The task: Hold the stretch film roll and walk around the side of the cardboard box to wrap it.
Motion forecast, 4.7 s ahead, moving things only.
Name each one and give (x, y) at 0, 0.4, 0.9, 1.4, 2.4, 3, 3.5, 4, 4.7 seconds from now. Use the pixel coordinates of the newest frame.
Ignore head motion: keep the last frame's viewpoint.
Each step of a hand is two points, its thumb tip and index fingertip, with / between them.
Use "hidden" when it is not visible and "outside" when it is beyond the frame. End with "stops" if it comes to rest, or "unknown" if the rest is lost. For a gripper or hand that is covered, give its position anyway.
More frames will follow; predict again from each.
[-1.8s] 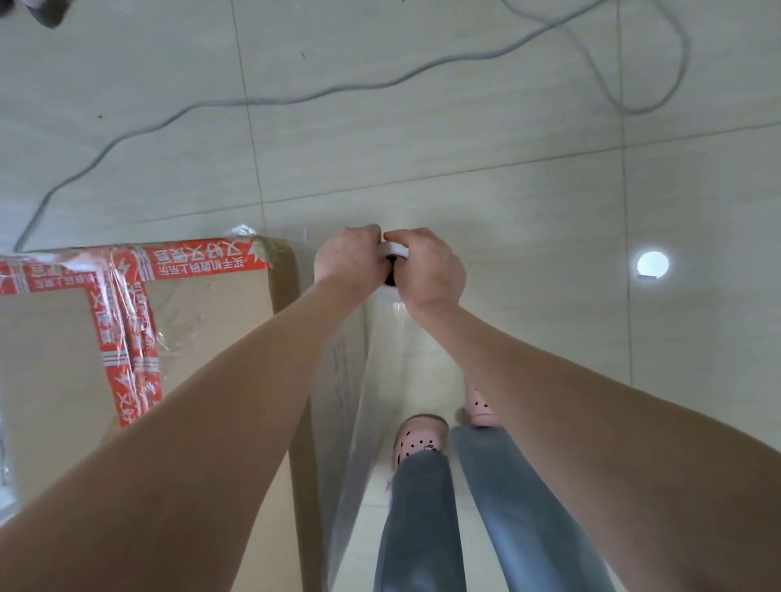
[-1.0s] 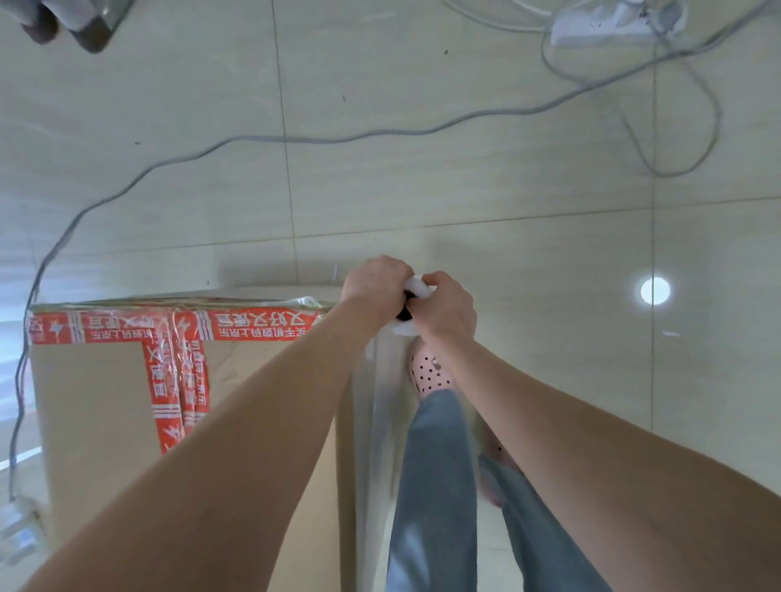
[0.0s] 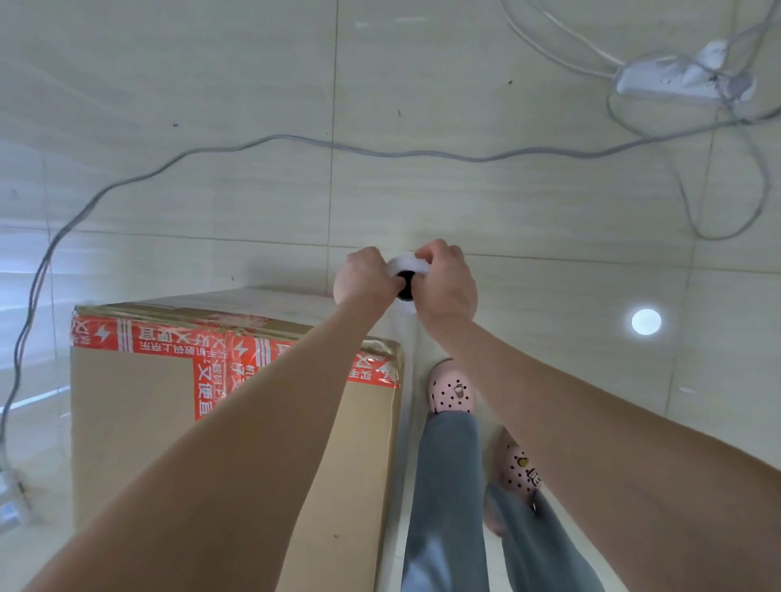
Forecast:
stretch film roll: (406, 282) (398, 275) (366, 254) (315, 244) (272, 246) (231, 247) (240, 235) (215, 253) (190, 243)
left hand: (391, 279)/(379, 276) (385, 255)/(384, 246) (349, 246)/(345, 232) (305, 251)/(295, 258) (256, 252)/(244, 254) (223, 255)/(214, 267) (223, 244)/(221, 226) (194, 261)/(196, 259) (176, 251)/(167, 251)
right hand: (423, 274)/(419, 255) (414, 262)/(409, 251) (373, 245)/(375, 230) (326, 233)/(320, 215) (276, 240)/(282, 220) (229, 235)/(230, 219) (236, 237)/(247, 219) (212, 241)/(209, 232) (182, 239)/(185, 229)

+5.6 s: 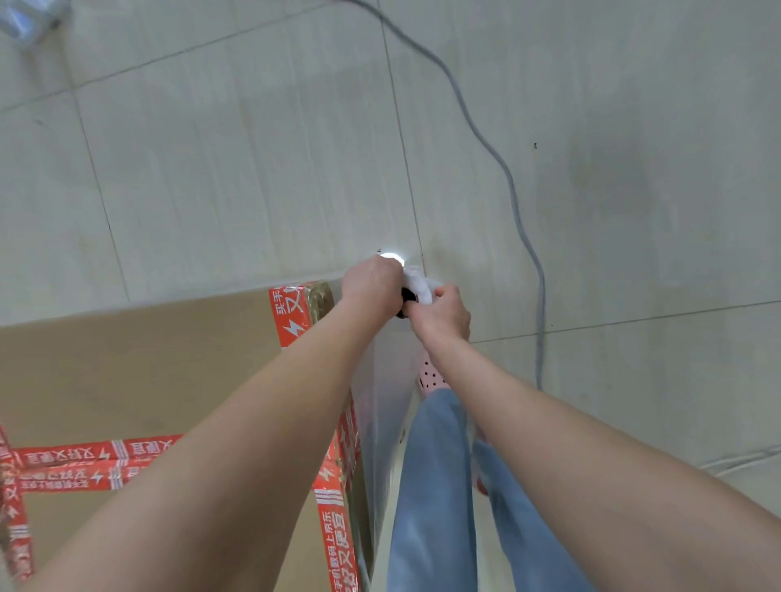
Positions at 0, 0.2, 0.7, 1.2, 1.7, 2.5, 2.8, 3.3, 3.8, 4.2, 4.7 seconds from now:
stretch film roll: (410, 297) (397, 293) (377, 260) (341, 231) (331, 206) (285, 184) (260, 181) (256, 178) (226, 175) (214, 170) (189, 181)
left hand: (387, 288)/(389, 281) (382, 278)/(391, 263) (363, 249)/(364, 235) (327, 227)/(311, 233) (311, 197)/(307, 191) (261, 182)/(261, 177) (245, 186)/(242, 190) (240, 186)/(237, 187) (211, 186)/(209, 188) (192, 174)/(185, 159) (180, 192)/(174, 200)
right hand: (402, 304)/(425, 294) (395, 292)/(410, 281) (380, 260)/(398, 248) (351, 223)/(366, 208) (345, 192)/(338, 177) (284, 168)/(286, 153) (256, 170)/(267, 162) (261, 174)/(255, 172) (215, 155)/(224, 145) (208, 158)/(215, 146) (185, 172)/(196, 150)

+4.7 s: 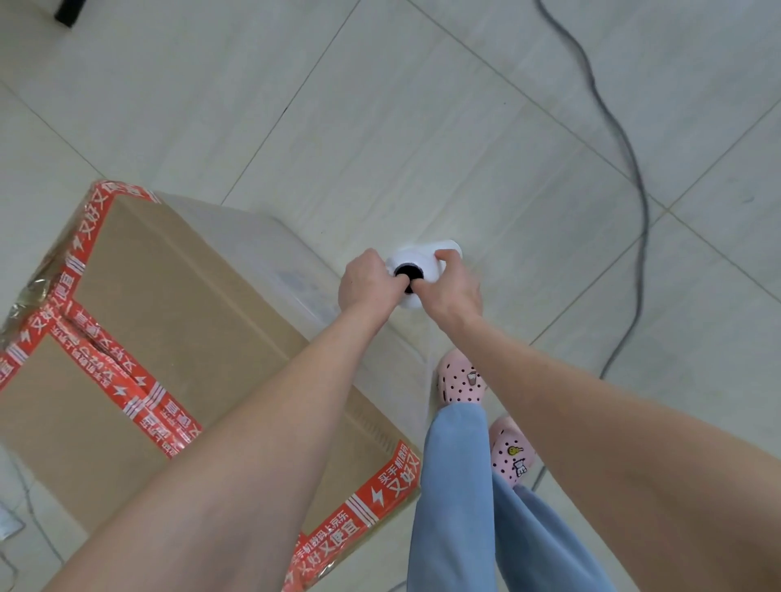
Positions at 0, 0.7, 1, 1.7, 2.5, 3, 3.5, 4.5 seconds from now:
stretch film roll: (410, 276) (361, 232) (365, 231) (299, 221) (300, 216) (268, 195) (245, 175) (210, 154)
left hand: (395, 276)/(384, 272) (347, 235)/(341, 226) (348, 220)/(359, 220) (280, 223)/(291, 223) (276, 208)/(283, 204) (244, 186)/(248, 183) (223, 168)/(223, 160) (182, 151)/(195, 147)
right hand: (418, 277)/(438, 252) (362, 230)/(379, 204) (369, 229)/(373, 207) (305, 209)/(302, 201) (295, 201)/(292, 194) (271, 180)/(267, 171) (244, 163)/(245, 151) (207, 139)/(213, 126)

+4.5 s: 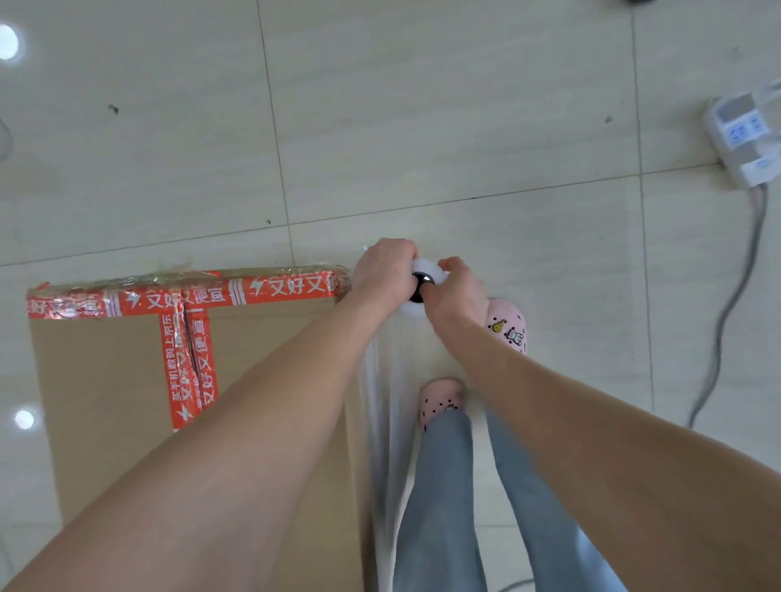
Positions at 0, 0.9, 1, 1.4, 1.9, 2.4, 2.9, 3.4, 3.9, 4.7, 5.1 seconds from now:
stretch film roll: (421, 287) (393, 247) (399, 249) (381, 229) (375, 197) (356, 183) (336, 168) (308, 143) (270, 133) (212, 133) (178, 163)
left hand: (403, 268)/(412, 263) (370, 233)/(368, 228) (386, 229)/(389, 213) (364, 217)/(361, 214) (360, 196)/(356, 188) (337, 178)/(329, 182) (314, 158)/(321, 159) (291, 140)/(293, 135) (257, 140)/(259, 153) (192, 136)/(202, 138) (160, 170)/(169, 172)
right hand: (433, 282)/(441, 260) (401, 243)/(417, 226) (402, 245)/(417, 231) (390, 208)/(376, 194) (382, 199)/(394, 181) (362, 168)/(364, 146) (337, 157)/(339, 141) (306, 139)/(321, 122) (269, 120)/(275, 101) (211, 118)/(204, 111) (172, 154)/(185, 151)

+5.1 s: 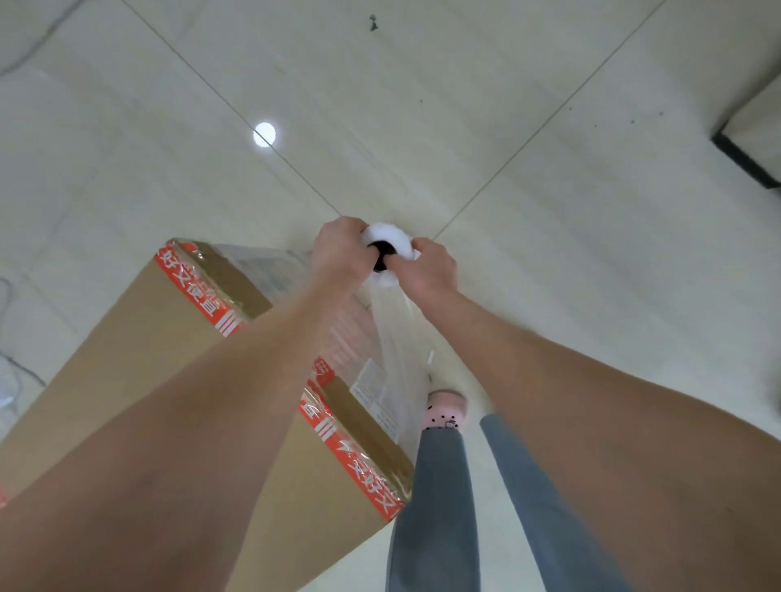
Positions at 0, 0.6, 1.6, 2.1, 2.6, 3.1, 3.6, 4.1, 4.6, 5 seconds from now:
stretch film roll: (383, 254) (343, 252) (337, 223) (305, 200) (293, 193) (257, 191) (237, 182) (228, 209) (207, 207) (183, 218)
left hand: (366, 246)/(369, 243) (324, 251)/(329, 253) (318, 209)/(324, 197) (289, 199)/(280, 195) (273, 187)/(278, 182) (241, 189)/(237, 182) (222, 189)/(218, 186) (211, 211)/(223, 209) (193, 211)/(190, 218) (174, 220)/(174, 223)
right hand: (388, 254)/(398, 247) (344, 250)/(354, 253) (342, 218)/(349, 203) (298, 186)/(328, 173) (294, 183)/(291, 168) (247, 188)/(259, 172) (241, 170)/(244, 166) (215, 199)/(227, 181) (189, 190)/(207, 163) (166, 202)/(177, 186)

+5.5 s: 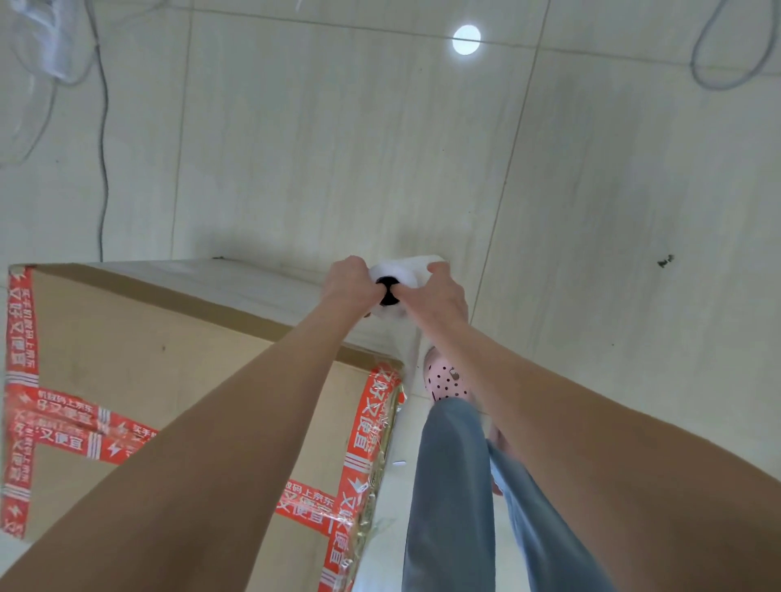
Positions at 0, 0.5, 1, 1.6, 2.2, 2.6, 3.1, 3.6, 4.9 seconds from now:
stretch film roll: (389, 289) (381, 271) (365, 231) (317, 200) (269, 191) (251, 200) (252, 192) (212, 194) (149, 165)
left hand: (376, 289)/(368, 293) (365, 263)/(364, 271) (356, 217)/(357, 213) (310, 203)/(299, 213) (257, 196)/(253, 202) (237, 212)/(239, 214) (227, 196)/(234, 190) (202, 200)/(198, 202) (133, 171)/(141, 167)
right hand: (398, 286)/(425, 264) (394, 262)/(388, 243) (376, 227)/(371, 213) (318, 195)/(335, 181) (269, 171)/(264, 158) (252, 190)/(260, 183) (253, 181)/(258, 185) (214, 189)/(223, 183) (138, 155)/(145, 153)

